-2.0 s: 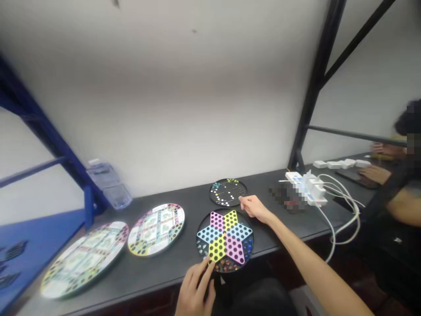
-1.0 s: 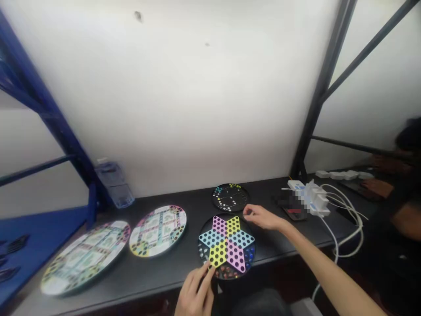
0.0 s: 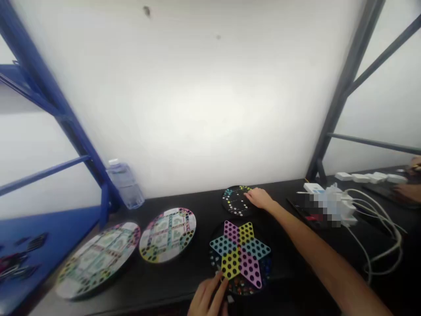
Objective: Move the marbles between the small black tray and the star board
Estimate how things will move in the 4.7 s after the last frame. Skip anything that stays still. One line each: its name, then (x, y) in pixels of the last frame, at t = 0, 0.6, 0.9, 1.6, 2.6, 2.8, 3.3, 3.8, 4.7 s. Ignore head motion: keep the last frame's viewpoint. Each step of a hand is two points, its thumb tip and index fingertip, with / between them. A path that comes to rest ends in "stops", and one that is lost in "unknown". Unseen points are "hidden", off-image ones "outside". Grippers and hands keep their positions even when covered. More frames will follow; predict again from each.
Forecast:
left hand: (216, 298)/(228, 281) (218, 293)/(222, 273) (216, 291)/(220, 273) (223, 202)/(221, 201) (218, 198)/(219, 197) stops
right hand: (246, 194)/(252, 198) (250, 201)/(253, 204) (247, 204)/(250, 207) (245, 193)/(250, 201) (244, 207)/(246, 209) (247, 203)/(247, 207) (247, 207)/(247, 208) (260, 192)/(259, 194) (248, 208)/(250, 205)

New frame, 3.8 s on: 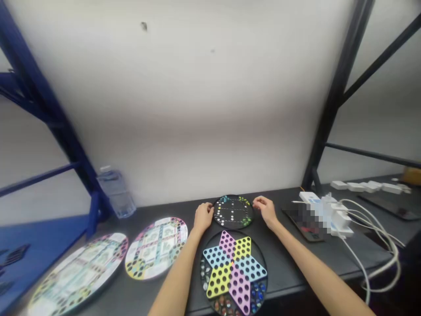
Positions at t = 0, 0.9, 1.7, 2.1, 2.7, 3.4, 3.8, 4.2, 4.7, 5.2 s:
right hand: (255, 202)/(254, 205) (243, 219)/(245, 216) (244, 218)/(246, 216) (247, 217)/(246, 218) (248, 216)/(247, 216) (245, 215)/(245, 215) (246, 211)/(246, 212) (249, 214)/(248, 213) (249, 214)/(247, 212) (245, 214)/(245, 216)

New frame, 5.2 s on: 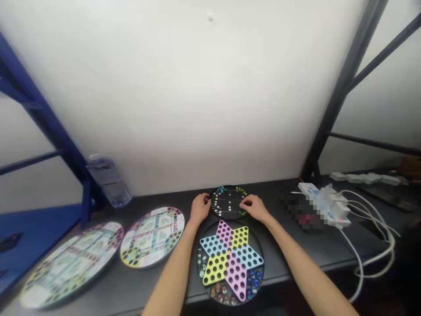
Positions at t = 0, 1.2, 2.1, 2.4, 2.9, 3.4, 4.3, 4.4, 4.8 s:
right hand: (242, 204)/(242, 205) (245, 203)/(245, 201) (243, 205)/(242, 205) (244, 203)/(242, 204) (246, 212)/(244, 211) (245, 208)/(242, 207) (243, 213)/(243, 213) (242, 213)/(243, 213) (240, 206)/(240, 206)

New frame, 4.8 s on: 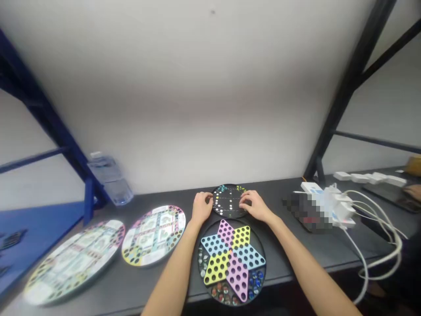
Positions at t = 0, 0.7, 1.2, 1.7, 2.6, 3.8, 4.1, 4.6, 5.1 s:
left hand: (213, 199)/(215, 198) (236, 213)/(236, 209) (242, 212)/(238, 211) (243, 212)/(239, 211) (246, 212)/(246, 212) (242, 211)/(242, 209) (221, 200)/(223, 201) (210, 206)/(216, 204) (214, 208)/(220, 206)
right hand: (242, 205)/(241, 206) (250, 199)/(248, 200) (253, 201)/(250, 201) (250, 206)/(250, 208) (252, 205)/(250, 206) (252, 203)/(250, 205) (255, 202)/(253, 202) (254, 202)/(255, 204) (258, 198)/(257, 199)

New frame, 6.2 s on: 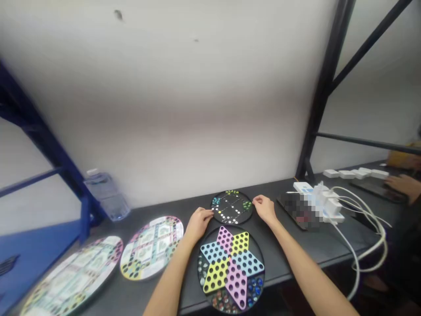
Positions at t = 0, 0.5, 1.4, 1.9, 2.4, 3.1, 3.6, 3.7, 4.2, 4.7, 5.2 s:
left hand: (213, 216)/(217, 215) (214, 218)/(216, 218) (216, 220)/(218, 221) (215, 221)/(217, 220) (219, 225)/(218, 222) (220, 231)/(218, 223) stops
right hand: (255, 201)/(254, 202) (253, 200)/(251, 199) (269, 294)/(267, 296) (261, 246)/(257, 249) (245, 233)/(247, 237) (243, 225)/(243, 226) (248, 208)/(249, 213) (243, 210)/(247, 216) (244, 232)/(240, 234) (255, 208)/(253, 210) (243, 229)/(242, 231)

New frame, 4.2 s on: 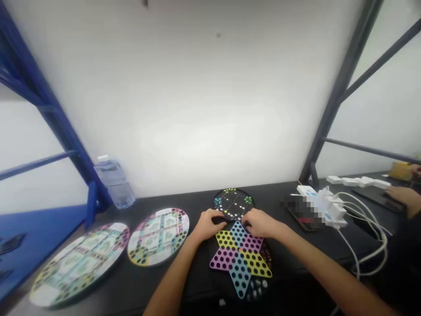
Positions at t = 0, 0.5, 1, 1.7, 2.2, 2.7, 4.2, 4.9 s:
right hand: (250, 227)/(245, 228) (262, 205)/(260, 207) (250, 224)/(248, 226) (254, 208)/(253, 210) (243, 209)/(256, 220) (248, 228)/(246, 225) (253, 230)/(250, 228) (257, 201)/(258, 206)

